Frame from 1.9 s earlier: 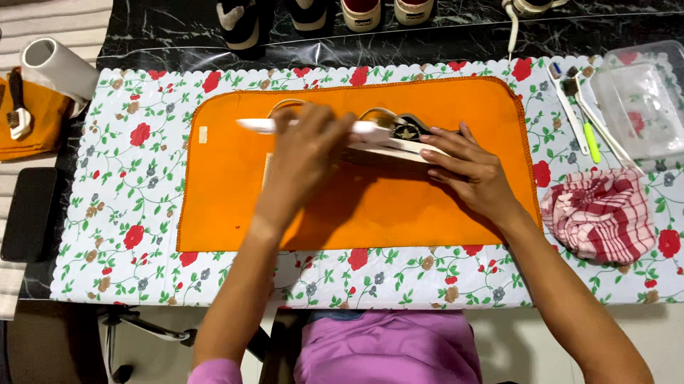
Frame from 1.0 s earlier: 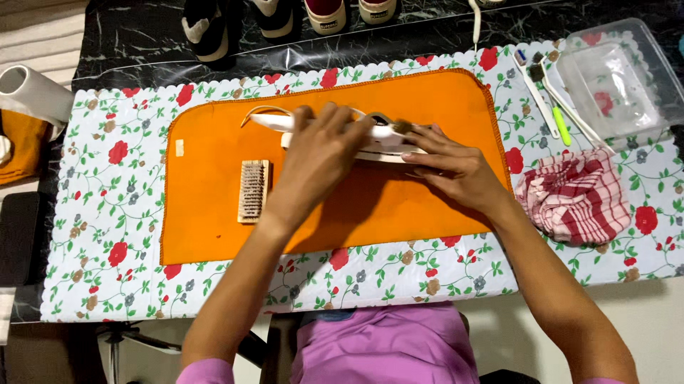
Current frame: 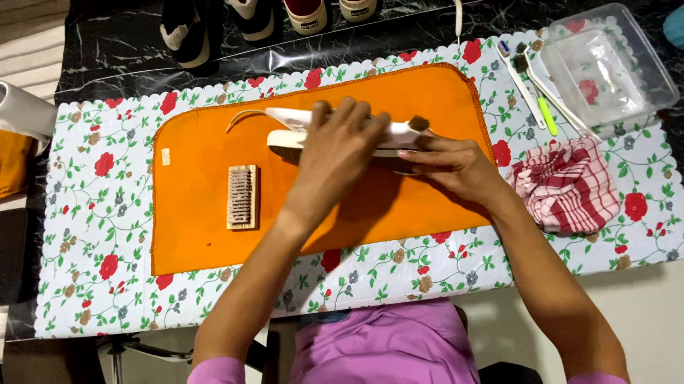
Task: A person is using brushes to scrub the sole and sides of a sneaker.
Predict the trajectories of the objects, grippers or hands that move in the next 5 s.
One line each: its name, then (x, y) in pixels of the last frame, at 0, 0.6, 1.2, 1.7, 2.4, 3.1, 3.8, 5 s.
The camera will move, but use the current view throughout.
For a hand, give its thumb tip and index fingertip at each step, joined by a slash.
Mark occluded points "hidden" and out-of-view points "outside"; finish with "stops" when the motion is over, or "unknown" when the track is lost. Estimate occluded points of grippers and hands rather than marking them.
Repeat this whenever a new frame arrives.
white double-headed brush: (345, 125) (318, 125) (284, 136) (281, 142) (268, 139) (253, 137) (220, 157) (227, 176)
left hand: (382, 136)/(385, 126) (360, 135)/(364, 121) (324, 147)/(328, 126) (323, 151)/(325, 137) (309, 141)/(306, 127) (284, 133)/(286, 121) (248, 140)/(240, 132) (247, 147)/(236, 146)
right hand: (414, 169)/(401, 157) (411, 167)/(398, 158) (409, 166)/(398, 147) (407, 167)/(398, 143) stops

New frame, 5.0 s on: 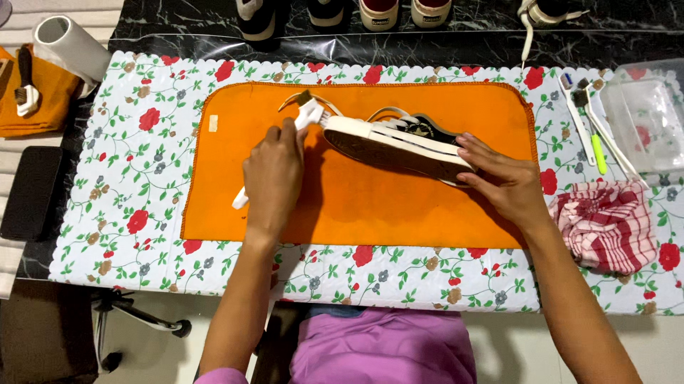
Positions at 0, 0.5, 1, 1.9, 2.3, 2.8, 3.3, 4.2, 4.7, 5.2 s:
white double-headed brush: (278, 156) (296, 158) (318, 160) (296, 167) (312, 164) (383, 141) (411, 143) (413, 122) (423, 132) (422, 133)
left hand: (305, 131)/(291, 128) (330, 138)/(315, 126) (353, 144)/(340, 127) (329, 144)/(317, 133) (349, 149)/(342, 127) (410, 149)/(424, 137) (439, 156)/(452, 148) (435, 147)/(449, 138) (446, 158)/(464, 148) (445, 165)/(466, 147)
right hand: (455, 175)/(455, 152) (454, 177)/(456, 152) (454, 176)/(455, 151) (454, 176)/(455, 152) (454, 177)/(456, 151) (455, 176)/(456, 151) (454, 184)/(470, 134) (463, 188)/(483, 125) (460, 188)/(482, 126) (457, 189)/(479, 125)

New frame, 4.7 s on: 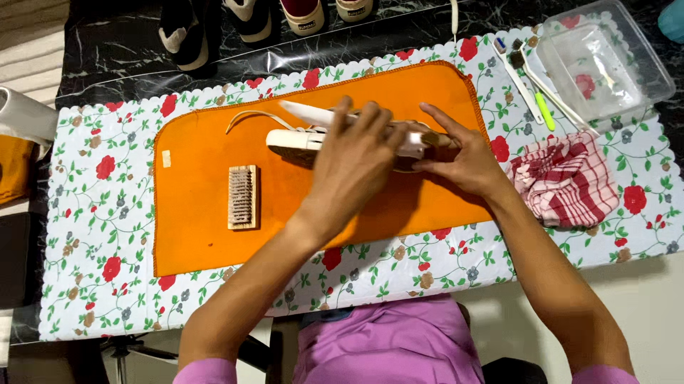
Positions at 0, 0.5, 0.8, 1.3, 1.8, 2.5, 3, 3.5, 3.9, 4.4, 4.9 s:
black canvas sneaker with white sole: (347, 144) (348, 144) (348, 144) (347, 144) (352, 143) (351, 141) (350, 142) (348, 144) (333, 147) (333, 147) (342, 142)
white double-headed brush: (361, 125) (362, 127) (368, 123) (359, 121) (285, 130) (240, 148) (234, 165) (230, 171) (181, 213) (188, 229) (189, 225)
left hand: (389, 146)/(404, 132) (390, 152)/(407, 131) (396, 144)/(409, 132) (391, 139)/(402, 129) (318, 140)/(336, 125) (277, 144)/(284, 125) (273, 150)/(270, 130) (258, 161)/(252, 133) (196, 194)/(183, 178) (213, 201)/(192, 187) (400, 179)/(401, 131)
right hand: (416, 171)/(421, 106) (412, 173)/(417, 107) (417, 170)/(420, 106) (415, 170)/(418, 103) (408, 167)/(403, 137) (407, 164)/(403, 144) (408, 162)/(404, 140) (394, 154)/(390, 129) (295, 204)/(273, 178) (280, 211)/(258, 183) (443, 164)/(441, 124)

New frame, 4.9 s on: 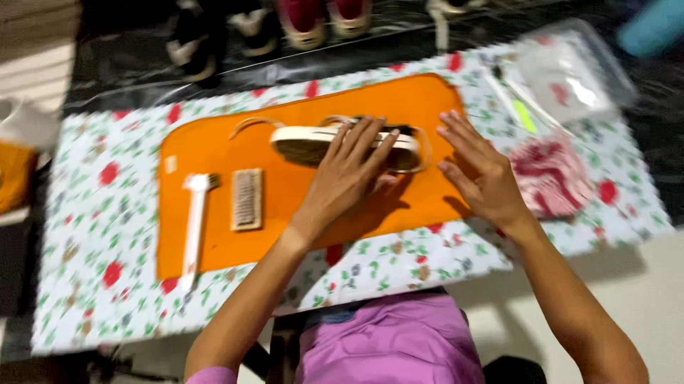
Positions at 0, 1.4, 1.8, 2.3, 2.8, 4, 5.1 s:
red and white checked cloth: (550, 177) (376, 109) (392, 138) (340, 122) (316, 135) (303, 134) (340, 134)
left hand: (397, 180)/(397, 134) (377, 152)/(390, 125) (402, 163)/(414, 145) (354, 146)/(362, 120) (328, 164)/(335, 136) (325, 160)/(324, 136) (362, 162)/(365, 145)
right hand: (437, 163)/(434, 127) (412, 172)/(420, 129) (410, 169)/(412, 157) (391, 163)/(388, 124) (388, 163)/(383, 133) stops

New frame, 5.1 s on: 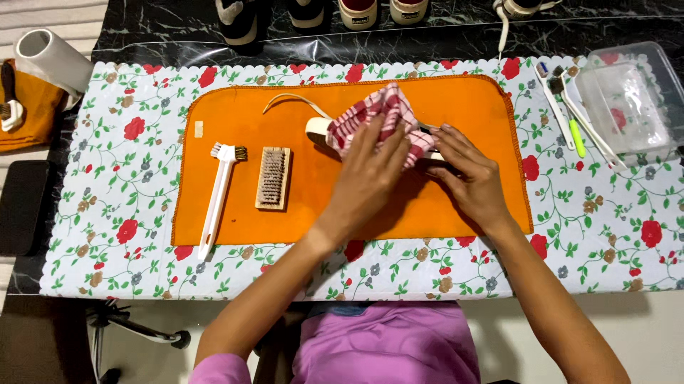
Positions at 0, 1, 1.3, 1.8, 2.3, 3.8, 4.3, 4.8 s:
black canvas sneaker with white sole: (381, 142) (390, 141) (386, 139) (386, 139) (386, 139) (427, 88) (387, 133) (378, 136)
red and white checked cloth: (379, 128) (333, 85) (476, 103) (591, 205) stops
left hand: (398, 161)/(405, 143) (338, 113)/(336, 86) (456, 135)/(475, 110) (609, 258)/(617, 216) (532, 209)/(546, 154) (387, 174)/(350, 76) (329, 160)/(352, 120) (333, 173)/(343, 127)
right hand: (426, 168)/(429, 137) (444, 166)/(456, 123) (550, 160)/(557, 123) outside (593, 178)/(595, 143) (427, 117)/(460, 83) (435, 162)/(456, 120) (430, 160)/(438, 111)

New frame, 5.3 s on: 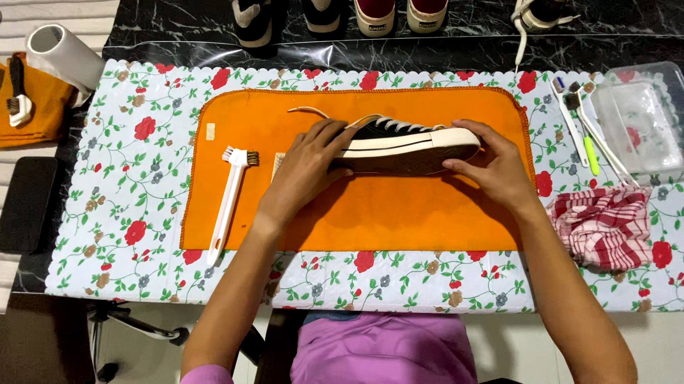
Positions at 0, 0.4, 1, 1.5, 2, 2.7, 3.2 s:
left hand: (347, 176)/(357, 131) (355, 182)/(357, 135) (356, 171)/(359, 147) (340, 154)/(344, 136) (345, 158)/(346, 136) (292, 151)/(291, 135) (241, 180)/(227, 160)
right hand: (446, 166)/(456, 122) (447, 173)/(453, 142) (446, 178)/(455, 151) (448, 178)/(456, 149) (446, 181)/(454, 151) (441, 166)/(452, 120) (439, 161)/(449, 115)

